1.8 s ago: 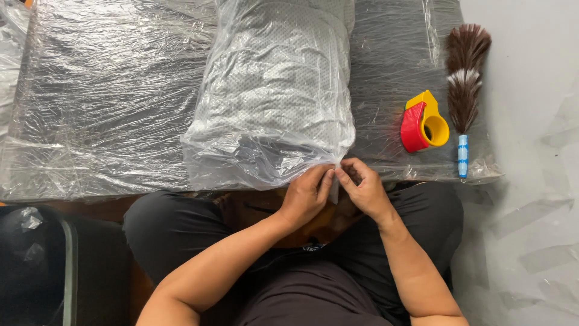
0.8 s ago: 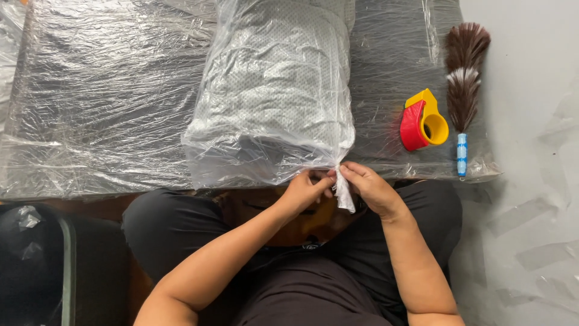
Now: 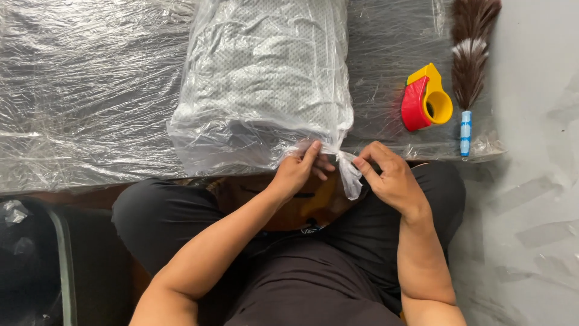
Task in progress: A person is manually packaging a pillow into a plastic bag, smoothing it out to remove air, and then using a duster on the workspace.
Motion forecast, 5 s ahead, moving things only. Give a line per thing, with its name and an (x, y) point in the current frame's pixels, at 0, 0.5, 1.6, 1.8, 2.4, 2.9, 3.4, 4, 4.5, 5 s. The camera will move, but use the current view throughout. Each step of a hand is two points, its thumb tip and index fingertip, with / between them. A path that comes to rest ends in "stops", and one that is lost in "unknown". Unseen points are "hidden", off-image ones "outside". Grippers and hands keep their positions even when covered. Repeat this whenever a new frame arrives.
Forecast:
white pillow in clear plastic bag: (267, 47) (263, 48) (265, 17) (265, 18) (276, 26) (266, 27) (267, 26) (255, 21) (259, 17) outside
small clear plastic strip: (355, 161) (343, 210) hidden hidden hidden hidden hidden hidden hidden hidden
left hand: (317, 140)/(326, 159) (313, 150)/(320, 171) (320, 155)/(314, 190) (323, 158)/(317, 192) (338, 249)/(314, 238) (259, 77)/(218, 38) (264, 89)/(224, 56) (263, 79)/(249, 53) (263, 80)/(259, 45) (269, 83)/(263, 48)
right hand: (354, 160)/(360, 166) (357, 213)/(358, 217) (303, 178)/(313, 182) (308, 177)/(317, 182) (373, 148)/(369, 160) (289, 95)/(302, 51) (272, 38)/(279, 6) outside outside outside

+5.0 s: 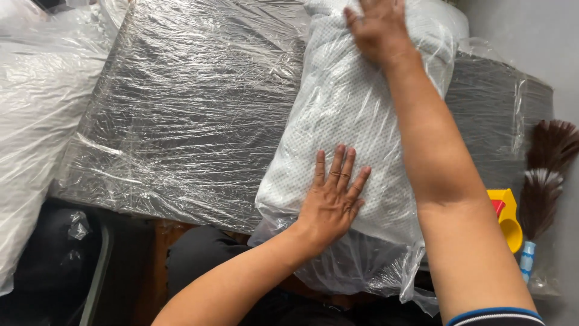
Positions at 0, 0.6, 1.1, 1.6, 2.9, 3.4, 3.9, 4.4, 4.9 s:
white pillow in clear plastic bag: (362, 113) (367, 123) (364, 112) (364, 111) (375, 133) (375, 128) (371, 144) (375, 151) (374, 160)
left hand: (363, 200)/(367, 165) (364, 204)/(371, 172) (367, 202)/(373, 166) (374, 209)/(378, 172) (367, 191)/(310, 154) (369, 188)/(324, 156) (348, 257)/(280, 200) (321, 245)/(307, 249) (376, 278)/(347, 251)
right hand: (347, 9)/outside (295, 147)/(294, 120) (324, 34)/(336, 5) (292, 147)/(286, 133) (366, 200)/(423, 184) (367, 192)/(412, 182) (401, 241)/(439, 230) (374, 269)/(368, 259) (362, 276)/(371, 273)

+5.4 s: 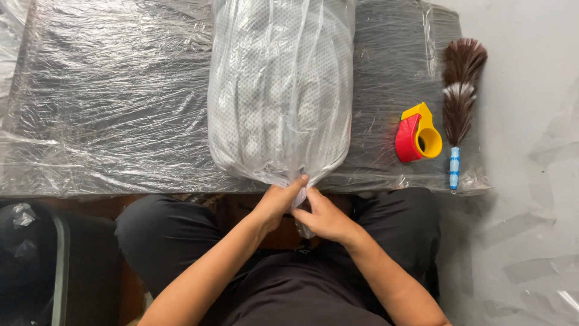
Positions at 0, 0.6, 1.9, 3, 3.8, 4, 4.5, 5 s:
white pillow in clear plastic bag: (282, 77) (260, 73) (227, 73) (224, 60) (229, 54) (235, 56) (237, 48) (239, 52)
left hand: (311, 174)/(300, 184) (253, 151)/(255, 169) (140, 119)/(131, 144) (145, 116)/(141, 145) (144, 121)/(141, 140) (145, 130)/(143, 140) stops
right hand: (296, 221)/(294, 197) (331, 184)/(325, 173) (231, 104)/(238, 65) (170, 35)/(169, 7) (169, 30)/(172, 8) (123, 9)/outside (108, 56)/(113, 29) (111, 44)/outside

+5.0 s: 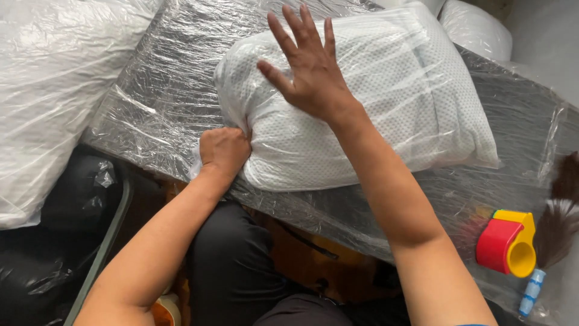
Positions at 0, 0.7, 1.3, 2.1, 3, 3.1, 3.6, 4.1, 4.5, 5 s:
white pillow in clear plastic bag: (357, 100) (356, 99) (355, 99) (351, 99) (351, 100) (349, 99) (345, 102) (349, 100) stops
left hand: (238, 136)/(233, 145) (243, 132)/(236, 142) (243, 129)/(237, 141) (241, 148)/(206, 149) (209, 146)/(209, 152) (220, 160)/(208, 155) (206, 164)/(209, 160) (209, 153)/(209, 151) (225, 131)/(232, 104) (243, 120)/(243, 117)
right hand: (260, 67)/(270, 16) (265, 128)/(279, 71) (227, 110)/(238, 57) (237, 100)/(246, 63) (241, 97)/(244, 64) (241, 97)/(244, 63) (241, 94)/(243, 62) (242, 93)/(243, 62) (246, 91)/(247, 58) (305, 68)/(321, 26)

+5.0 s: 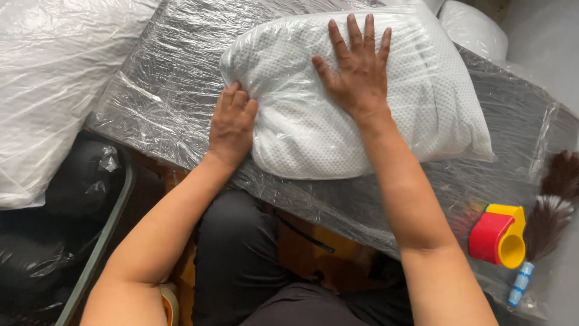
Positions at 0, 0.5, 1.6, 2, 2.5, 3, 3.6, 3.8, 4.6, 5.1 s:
white pillow in clear plastic bag: (357, 92) (363, 83) (358, 87) (349, 91) (348, 91) (348, 90) (344, 87) (343, 88) (381, 148) (363, 136)
left hand: (250, 108)/(250, 105) (265, 96)/(266, 90) (256, 100)/(258, 89) (259, 98)/(260, 91) (259, 97)/(260, 90) (260, 96)/(261, 89) (258, 95)/(260, 89) (259, 95)/(259, 93) (279, 122)/(270, 124) (250, 102)/(257, 89)
right hand: (314, 57)/(331, 17) (303, 52)/(323, 15) (405, 26)/(429, 4) (385, 44)/(400, 29) (379, 44)/(396, 28) (378, 43)/(399, 24) (436, 30)/(452, 13) (468, 82)/(471, 89) (562, 52)/(547, 62) (406, 94)/(422, 70)

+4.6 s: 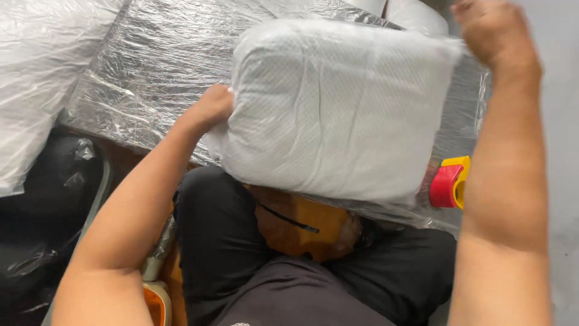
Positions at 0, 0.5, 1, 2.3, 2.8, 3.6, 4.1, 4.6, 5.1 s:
white pillow in clear plastic bag: (337, 110) (319, 101) (328, 100) (335, 109) (325, 116) (333, 117) (326, 121) (325, 117) (311, 119)
left hand: (243, 98)/(236, 104) (212, 77)/(219, 71) (267, 84)/(228, 67) (264, 92)/(232, 81) (264, 94)/(232, 85) (263, 91)/(234, 83) (260, 94)/(231, 88) (264, 95)/(235, 107) (259, 95)/(232, 106)
right hand: (461, 5)/(456, 18) (350, 60)/(363, 40) (338, 66)/(355, 41) (419, 104)/(433, 84) (385, 111)/(414, 97) (419, 139)/(433, 119) (418, 130)/(440, 113) (361, 132)/(392, 111) (380, 134)/(405, 107)

